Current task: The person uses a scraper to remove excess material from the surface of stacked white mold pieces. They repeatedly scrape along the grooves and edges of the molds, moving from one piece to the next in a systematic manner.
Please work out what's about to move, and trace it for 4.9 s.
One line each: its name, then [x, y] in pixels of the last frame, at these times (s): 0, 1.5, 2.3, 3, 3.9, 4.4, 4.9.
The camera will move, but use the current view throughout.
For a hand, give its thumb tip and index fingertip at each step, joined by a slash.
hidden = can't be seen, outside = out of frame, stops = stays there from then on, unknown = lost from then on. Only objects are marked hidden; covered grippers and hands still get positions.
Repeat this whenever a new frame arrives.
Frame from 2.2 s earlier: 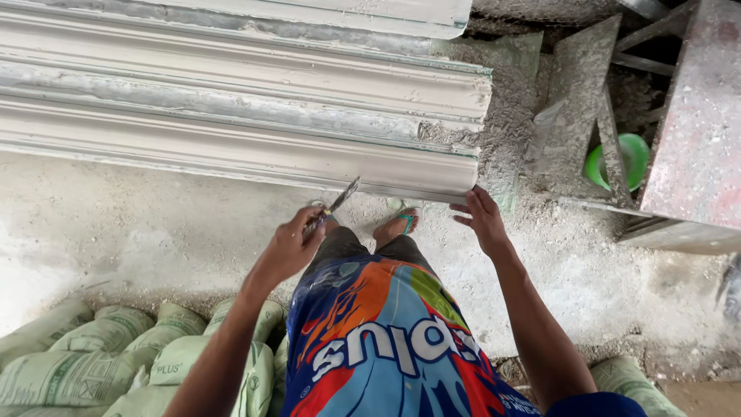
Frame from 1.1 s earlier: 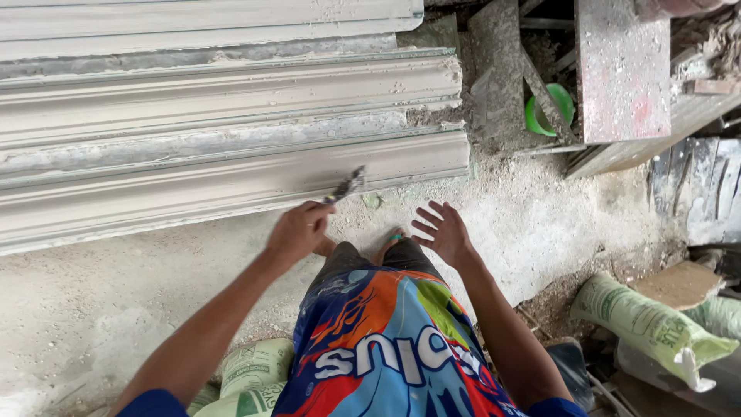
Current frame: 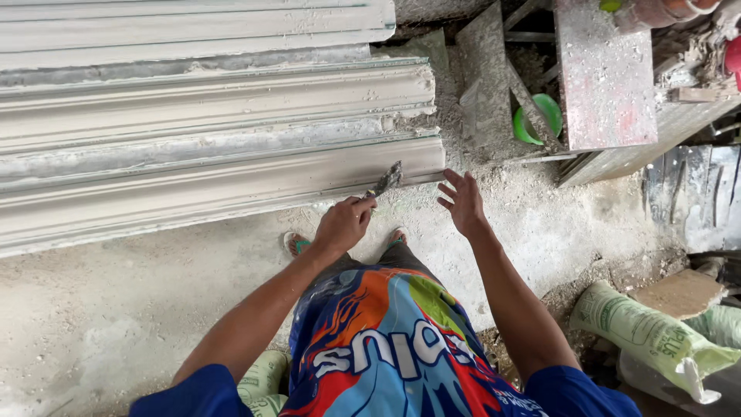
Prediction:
metal scraper (putty knife): [382, 186] [332, 209] [351, 192] [339, 198] [218, 220] [162, 229] [52, 247]
left hand: [367, 211]/[378, 201] [330, 233]/[322, 206] [397, 202]/[364, 198] [379, 199]/[352, 202] [265, 228]/[234, 223] [215, 238]/[176, 237] [111, 253]/[70, 253]
right hand: [469, 172]/[449, 168] [476, 130]/[477, 152] [365, 188]/[346, 177] [364, 186]/[346, 177] [329, 189]/[310, 179] [194, 219]/[161, 209] [188, 217]/[153, 209]

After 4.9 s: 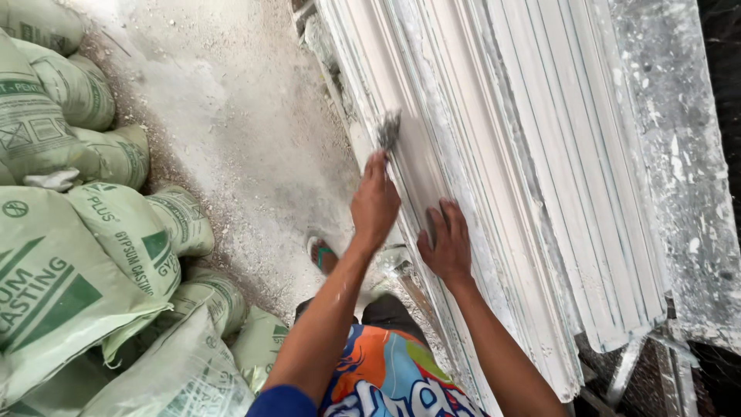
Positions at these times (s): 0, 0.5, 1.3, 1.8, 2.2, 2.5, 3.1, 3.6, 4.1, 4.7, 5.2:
metal scraper (putty knife): [387, 138] [349, 33] outside outside outside outside outside outside outside outside outside
left hand: [387, 182]/[383, 151] [347, 79]/[343, 49] outside outside outside outside outside outside outside outside outside
right hand: [423, 231]/[430, 207] [425, 231]/[432, 211] outside outside outside outside outside outside outside outside outside

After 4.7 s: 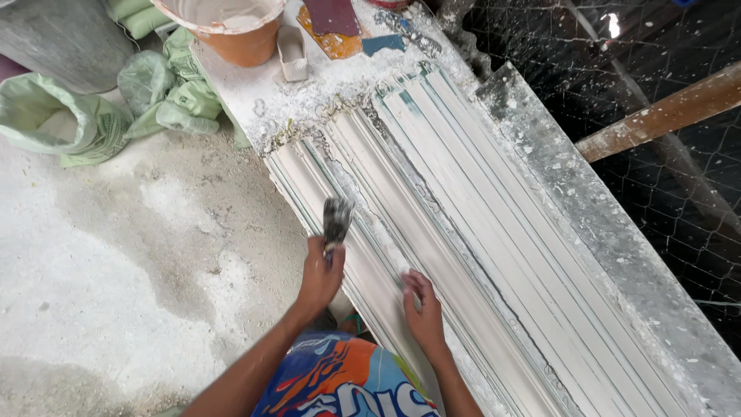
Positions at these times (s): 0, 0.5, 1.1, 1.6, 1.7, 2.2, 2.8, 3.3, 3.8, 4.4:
metal scraper (putty knife): [335, 226] [360, 211] [383, 162] [418, 182] [395, 144] [425, 174] [395, 147] [403, 153] [418, 179] [487, 284]
left hand: [338, 247]/[330, 244] [359, 218]/[352, 211] [358, 150]/[368, 133] [401, 190]/[403, 190] [377, 154]/[380, 154] [401, 158]/[414, 150] [372, 145]/[386, 142] [379, 121]/[394, 143] [390, 150]/[403, 170] [465, 269]/[473, 275]
right hand: [406, 292]/[409, 272] [376, 249]/[388, 226] [377, 180]/[388, 168] [418, 190]/[419, 184] [399, 153]/[399, 147] [427, 186]/[423, 187] [392, 219]/[408, 202] [472, 344]/[493, 354] stops

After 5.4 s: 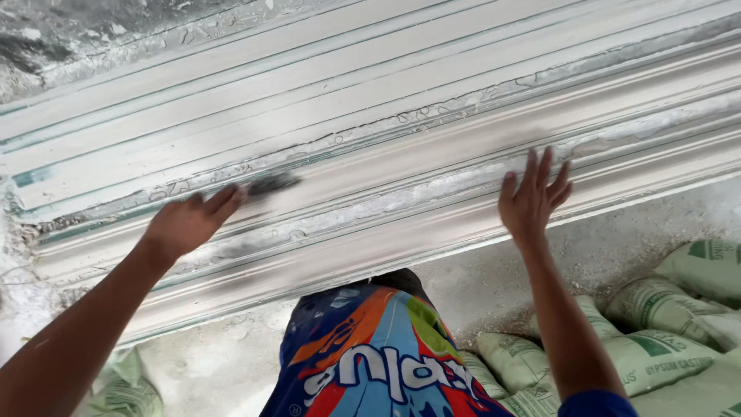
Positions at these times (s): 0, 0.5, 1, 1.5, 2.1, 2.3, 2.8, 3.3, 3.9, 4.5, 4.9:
metal scraper (putty knife): [262, 188] [515, 118] [424, 117] [514, 110] [707, 55] [553, 86] outside [637, 80] [732, 40] outside outside
left hand: [223, 209]/[246, 192] [492, 154]/[499, 123] [409, 129]/[410, 117] [474, 131]/[502, 114] [664, 79]/[682, 67] [537, 102]/[545, 86] outside [610, 99]/[627, 87] [709, 57]/[718, 42] outside outside
right hand: [504, 177]/[526, 152] [503, 178]/[520, 151] [515, 170]/[530, 144] [700, 117]/[733, 85] [721, 110]/outside [722, 111]/[736, 89] [722, 120]/outside outside outside outside outside

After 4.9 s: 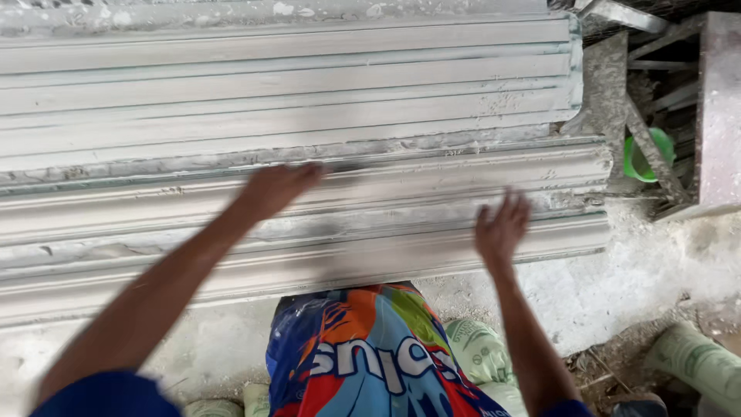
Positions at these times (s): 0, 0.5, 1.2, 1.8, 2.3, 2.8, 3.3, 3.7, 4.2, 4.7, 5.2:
metal scraper (putty knife): [336, 168] [441, 167] [438, 153] [427, 150] [410, 151] [401, 156] [438, 147] [463, 149] [468, 150] [491, 146] [522, 145]
left hand: [310, 181]/[322, 172] [413, 179]/[423, 170] [417, 173]/[417, 163] [416, 166]/[416, 155] [388, 165]/[393, 150] [384, 167]/[393, 152] [415, 161]/[417, 148] [442, 161]/[447, 154] [449, 159]/[452, 152] [469, 159]/[478, 148] [496, 155]/[505, 146]
right hand: [481, 211]/[506, 189] [507, 209]/[530, 189] [510, 208]/[530, 189] [513, 208]/[533, 189] [516, 207]/[534, 190] [517, 208]/[534, 190] [516, 209]/[534, 191] [517, 209]/[535, 192] [520, 208]/[537, 192] stops

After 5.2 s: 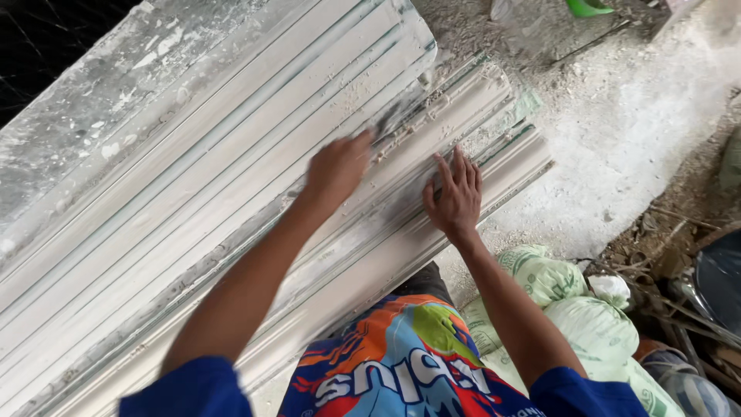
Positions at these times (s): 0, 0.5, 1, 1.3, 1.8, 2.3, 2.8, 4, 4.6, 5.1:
metal scraper (putty knife): [383, 126] [494, 45] [388, 147] [486, 50] [376, 233] [349, 238] [305, 283] [512, 123] [520, 133] [522, 133]
left hand: [364, 154]/[370, 136] [474, 75]/[479, 59] [373, 174]/[380, 163] [476, 74]/[481, 67] [373, 269]/[372, 248] [346, 278]/[348, 267] [311, 312]/[313, 301] [514, 146]/[515, 139] [514, 154]/[520, 145] [513, 167]/[518, 159]
right hand: [430, 182]/[435, 154] [425, 188]/[440, 153] [493, 139]/[505, 102] [498, 143]/[510, 102] [496, 142]/[507, 103] [496, 143]/[509, 106] [557, 211]/[571, 184] [547, 104]/[534, 94] [527, 98]/[506, 106] [520, 95]/[499, 101]

